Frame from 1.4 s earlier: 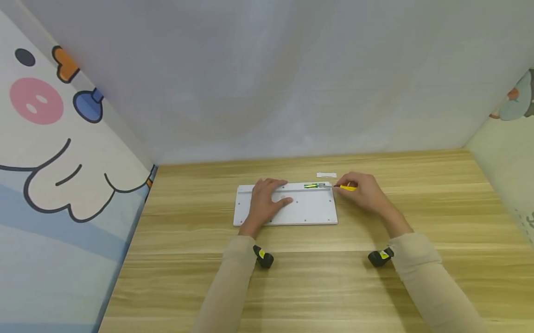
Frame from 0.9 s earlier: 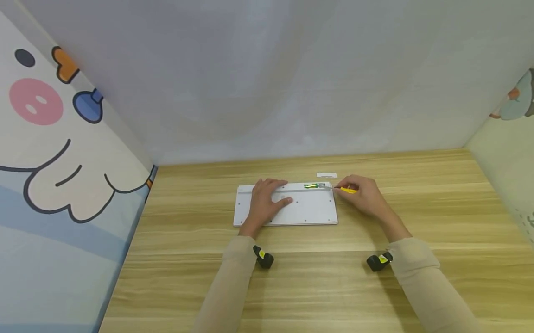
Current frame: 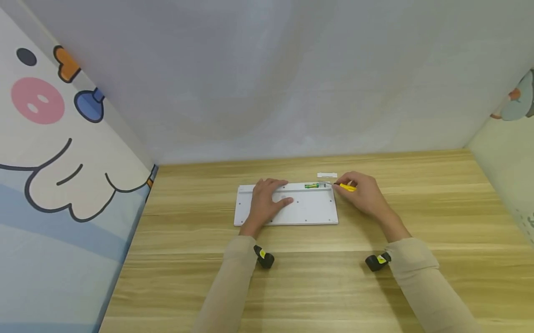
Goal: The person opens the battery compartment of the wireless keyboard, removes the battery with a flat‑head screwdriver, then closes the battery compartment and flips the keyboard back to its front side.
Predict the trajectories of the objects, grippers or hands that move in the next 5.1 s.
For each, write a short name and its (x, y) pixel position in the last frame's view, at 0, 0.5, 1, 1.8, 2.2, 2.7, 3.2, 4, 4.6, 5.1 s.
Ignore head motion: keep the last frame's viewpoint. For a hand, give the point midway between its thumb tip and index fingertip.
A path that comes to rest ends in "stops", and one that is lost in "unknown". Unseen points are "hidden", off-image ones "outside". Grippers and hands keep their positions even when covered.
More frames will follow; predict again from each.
yellow-handled screwdriver: (340, 185) (341, 180) (354, 183) (369, 189) (370, 195) (369, 195) (371, 202) stops
right hand: (328, 186) (331, 180) (343, 180) (359, 187) (359, 188) (358, 187) (348, 179) (315, 183) (311, 185) (314, 181)

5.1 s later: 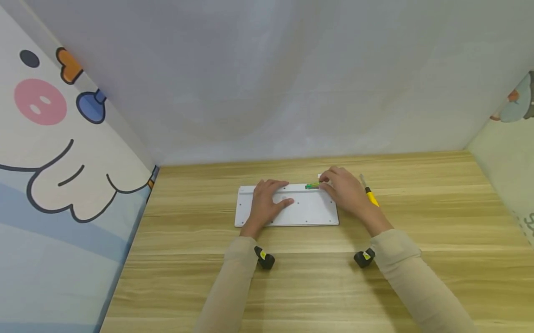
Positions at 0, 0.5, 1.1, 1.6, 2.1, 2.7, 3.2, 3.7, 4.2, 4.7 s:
green battery: (314, 186) (324, 179) (337, 177) (346, 179) (349, 182) (348, 183) hidden hidden hidden hidden
right hand: (314, 182) (324, 177) (337, 176) (345, 177) (347, 181) (346, 182) (334, 177) (323, 173) stops

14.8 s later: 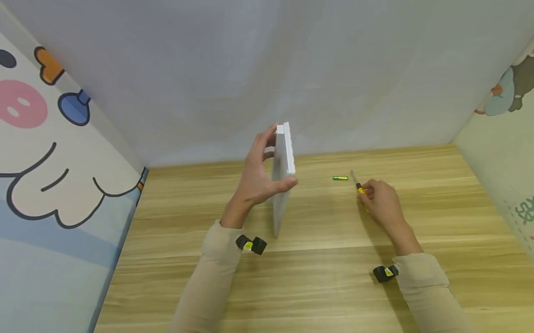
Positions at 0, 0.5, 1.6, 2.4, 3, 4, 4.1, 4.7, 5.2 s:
left hand: (283, 150) (276, 153) (275, 154) (274, 153) (270, 151) (256, 160) (254, 163) (240, 177) (238, 188)
right hand: (352, 191) (353, 190) (310, 195) (295, 207) (296, 207) (318, 196) (319, 196) (321, 192) (320, 191)

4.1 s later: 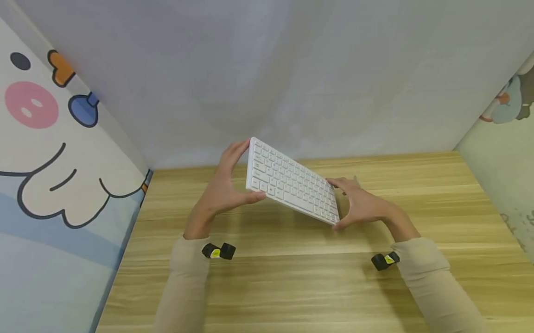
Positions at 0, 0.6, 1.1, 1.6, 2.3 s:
white wireless keyboard: (295, 184) (288, 188) (286, 194) (286, 199) (288, 201)
left hand: (258, 166) (244, 180) (241, 191) (243, 198) unknown

